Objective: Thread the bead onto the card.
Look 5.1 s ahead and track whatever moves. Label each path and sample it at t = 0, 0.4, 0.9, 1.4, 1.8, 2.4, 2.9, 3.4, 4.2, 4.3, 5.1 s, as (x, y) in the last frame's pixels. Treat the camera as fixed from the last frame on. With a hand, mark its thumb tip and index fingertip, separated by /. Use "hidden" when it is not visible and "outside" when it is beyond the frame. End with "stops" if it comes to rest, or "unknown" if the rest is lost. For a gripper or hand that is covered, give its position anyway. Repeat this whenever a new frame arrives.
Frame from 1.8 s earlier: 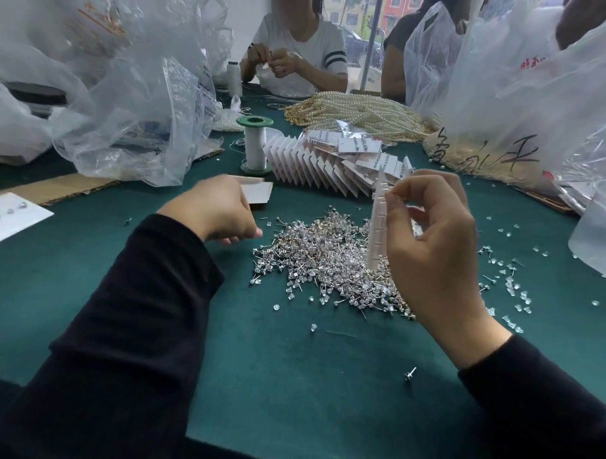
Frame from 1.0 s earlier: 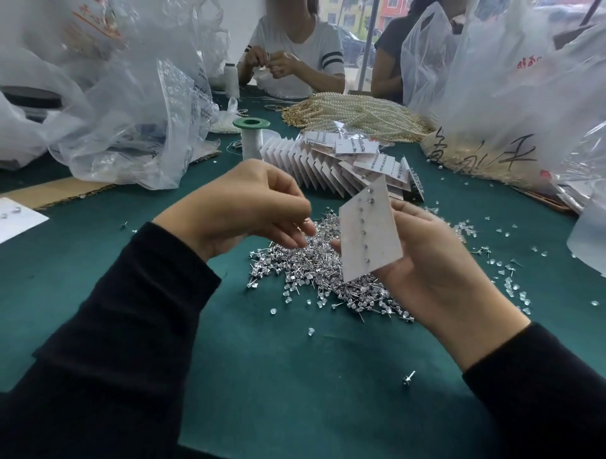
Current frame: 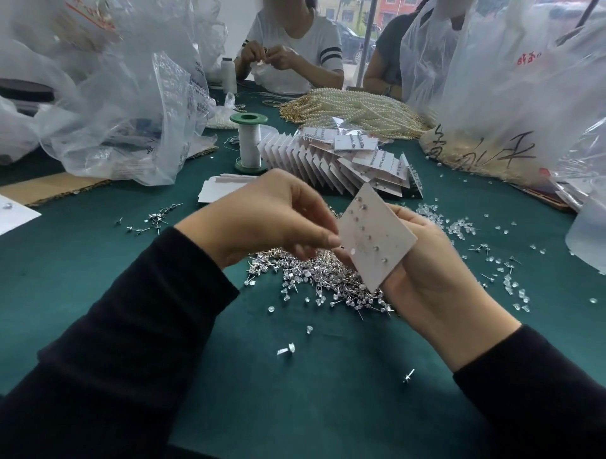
white earring display card: (376, 237) (388, 230) (382, 235) (373, 244) (374, 245) (369, 228) (360, 232) (324, 202) (353, 233) (353, 234) (354, 238)
silver rhinestone stud: (287, 349) (289, 349) (292, 349) (355, 207) hidden hidden hidden hidden hidden hidden hidden
left hand: (337, 250)/(338, 243) (304, 388)/(284, 361) (307, 333)/(295, 341) (352, 210)/(346, 215) (360, 225)/(358, 228) (376, 211)/(374, 240) (346, 229)/(347, 239) (306, 205)/(311, 206) (337, 226)/(344, 236) (338, 226)/(346, 238) (337, 231)/(344, 244)
right hand: (359, 216)/(354, 210) (376, 212)/(371, 201) (368, 216)/(358, 205) (354, 219)/(335, 212) (362, 221)/(333, 213) (371, 203)/(370, 209) (347, 223)/(351, 219) (306, 331)/(300, 328) (348, 217)/(348, 215) (348, 216)/(347, 212) (343, 227)/(340, 223)

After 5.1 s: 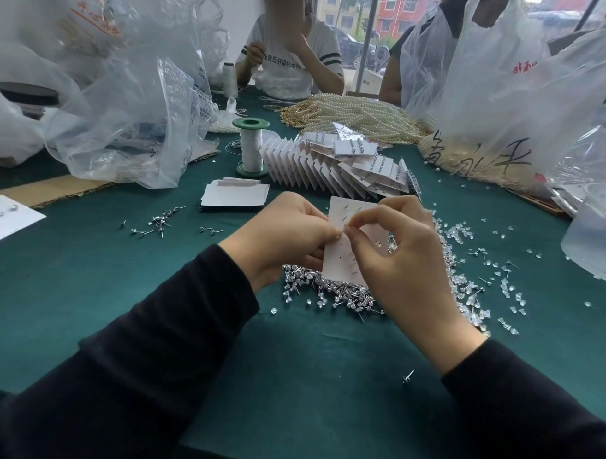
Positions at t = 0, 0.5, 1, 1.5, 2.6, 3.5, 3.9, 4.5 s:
white earring display card: (355, 241) (356, 241) (355, 240) (354, 242) (401, 218) (378, 230) (375, 231) (378, 217)
left hand: (338, 234)/(346, 248) (336, 235)/(341, 251) (340, 232)/(342, 248) (341, 228)/(331, 240) (277, 237)/(281, 237) (367, 220)/(367, 214) (366, 220)/(365, 217) (370, 202)/(379, 219)
right hand: (344, 230)/(342, 226) (346, 232)/(345, 227) (349, 232)/(351, 234) (347, 234)/(346, 235) (393, 216)/(382, 190) (369, 226)/(344, 200) (354, 231)/(356, 210) (375, 206)/(374, 202)

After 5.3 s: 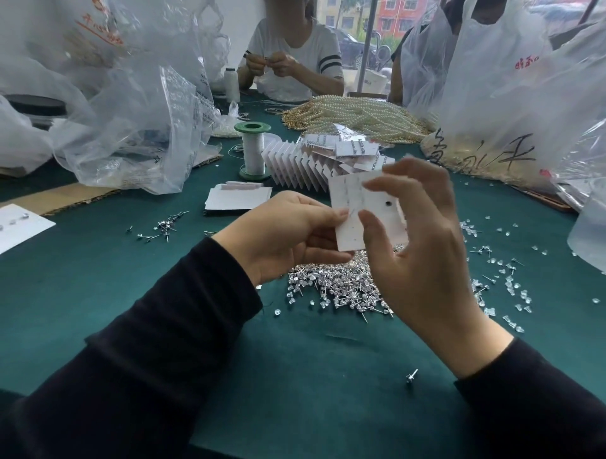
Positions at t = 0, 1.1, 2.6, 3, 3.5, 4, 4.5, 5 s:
white earring display card: (369, 211) (338, 204) (360, 223) (359, 224) (359, 223) (356, 227) (361, 226) (371, 215)
clear earring back: hidden (317, 303) (358, 224) (358, 225) hidden hidden hidden hidden
left hand: (351, 215)/(355, 233) (325, 204)/(327, 220) (345, 211)/(328, 238) (344, 215)/(328, 244) (346, 216)/(328, 244) (346, 215)/(332, 246) (263, 239)/(264, 241) (262, 253)/(257, 255)
right hand: (362, 209)/(363, 193) (313, 298)/(314, 299) (359, 225)/(356, 225) (358, 225)/(353, 226) (356, 228)/(349, 226) (350, 228)/(349, 232) (370, 215)/(367, 211) (378, 202)/(378, 199)

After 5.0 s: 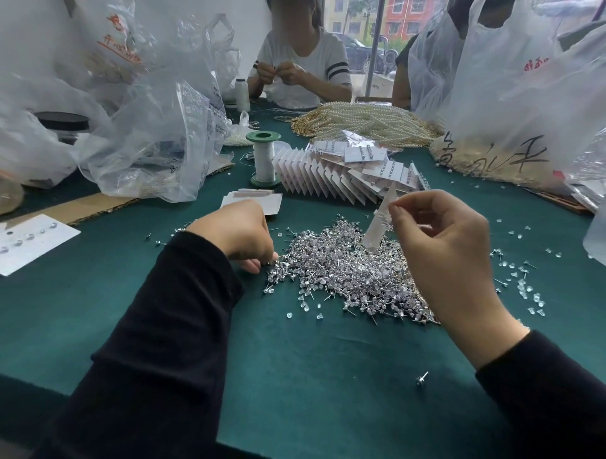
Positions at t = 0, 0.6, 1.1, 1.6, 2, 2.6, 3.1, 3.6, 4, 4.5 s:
white earring display card: (380, 220) (381, 218) (376, 223) (373, 229) (367, 233) (367, 235) (375, 236) (381, 231) (380, 233) (347, 212)
left hand: (273, 258)/(268, 260) (263, 246)/(270, 254) (358, 211)/(364, 215) (364, 215)/(372, 216) (360, 218)/(364, 222) (360, 221)/(364, 229) (367, 228)/(377, 235) (369, 229)/(380, 232) (359, 222)/(359, 238) (324, 209)/(323, 223)
right hand: (386, 207)/(386, 205) (382, 211)/(381, 209) (379, 220)/(349, 203) (370, 233)/(345, 213) (364, 236)/(346, 220) (364, 221)/(368, 222) (371, 224)/(369, 221) (376, 217)/(374, 216) (372, 219)/(373, 211) (320, 313)/(314, 320)

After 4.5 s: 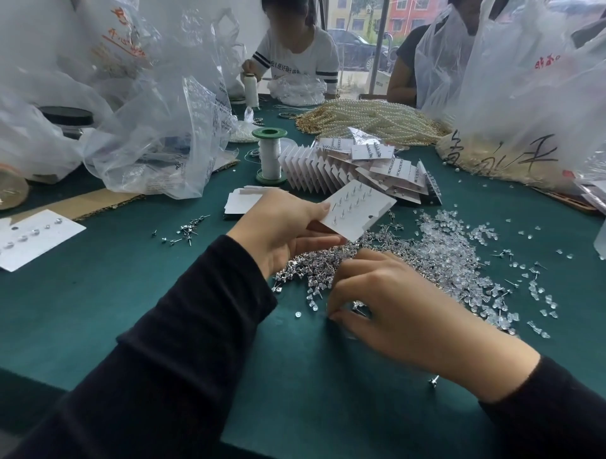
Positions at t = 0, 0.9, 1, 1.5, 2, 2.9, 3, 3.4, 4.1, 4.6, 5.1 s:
white earring display card: (357, 210) (360, 219) (359, 218) (362, 217) (374, 242) (383, 237) (380, 234) (380, 229) (383, 230) (387, 220) (401, 219)
left hand: (333, 207)/(332, 221) (337, 220)/(338, 228) (334, 218)/(337, 228) (337, 218)/(338, 228) (359, 229)/(362, 253) (356, 222)/(359, 248) (356, 219)/(358, 245) (358, 215)/(357, 236) (366, 212)/(362, 230) (285, 212)/(289, 218) (300, 242)/(300, 243)
right hand: (329, 313)/(323, 319) (340, 299)/(331, 302) (336, 304)/(321, 306) (347, 268)/(342, 273) (369, 234)/(368, 235) (367, 231)/(365, 234) (367, 230)/(363, 233) (374, 226)/(371, 224) (372, 227)/(368, 232) (397, 200)/(393, 194) (402, 204)/(401, 199)

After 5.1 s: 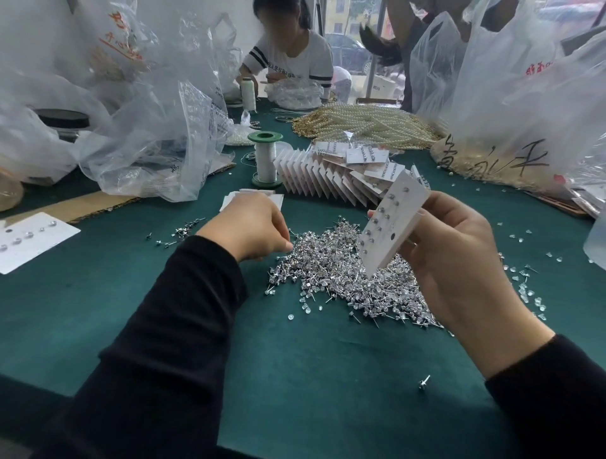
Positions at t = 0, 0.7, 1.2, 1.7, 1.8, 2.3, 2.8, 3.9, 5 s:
white earring display card: (392, 222) (382, 244) (372, 250) (373, 244) (368, 246) (368, 240) (336, 219) (372, 262) (370, 262)
clear earring back: (320, 308) (320, 308) (320, 308) (320, 308) (320, 308) (320, 308) (308, 309) (371, 220) hidden
left hand: (294, 245)/(294, 246) (317, 232)/(311, 234) (356, 218)/(358, 214) (365, 217)/(356, 222) (371, 202)/(361, 223) (349, 206)/(349, 215) (316, 191)/(314, 193) (360, 222)/(359, 240) (366, 223)/(366, 244)
right hand: (393, 207)/(391, 202) (379, 235)/(354, 213) (365, 243)/(339, 223) (359, 242)/(349, 226) (362, 236)/(361, 231) (373, 214)/(376, 202) (306, 308)/(298, 302) (376, 223)/(369, 217) (371, 229)/(363, 227)

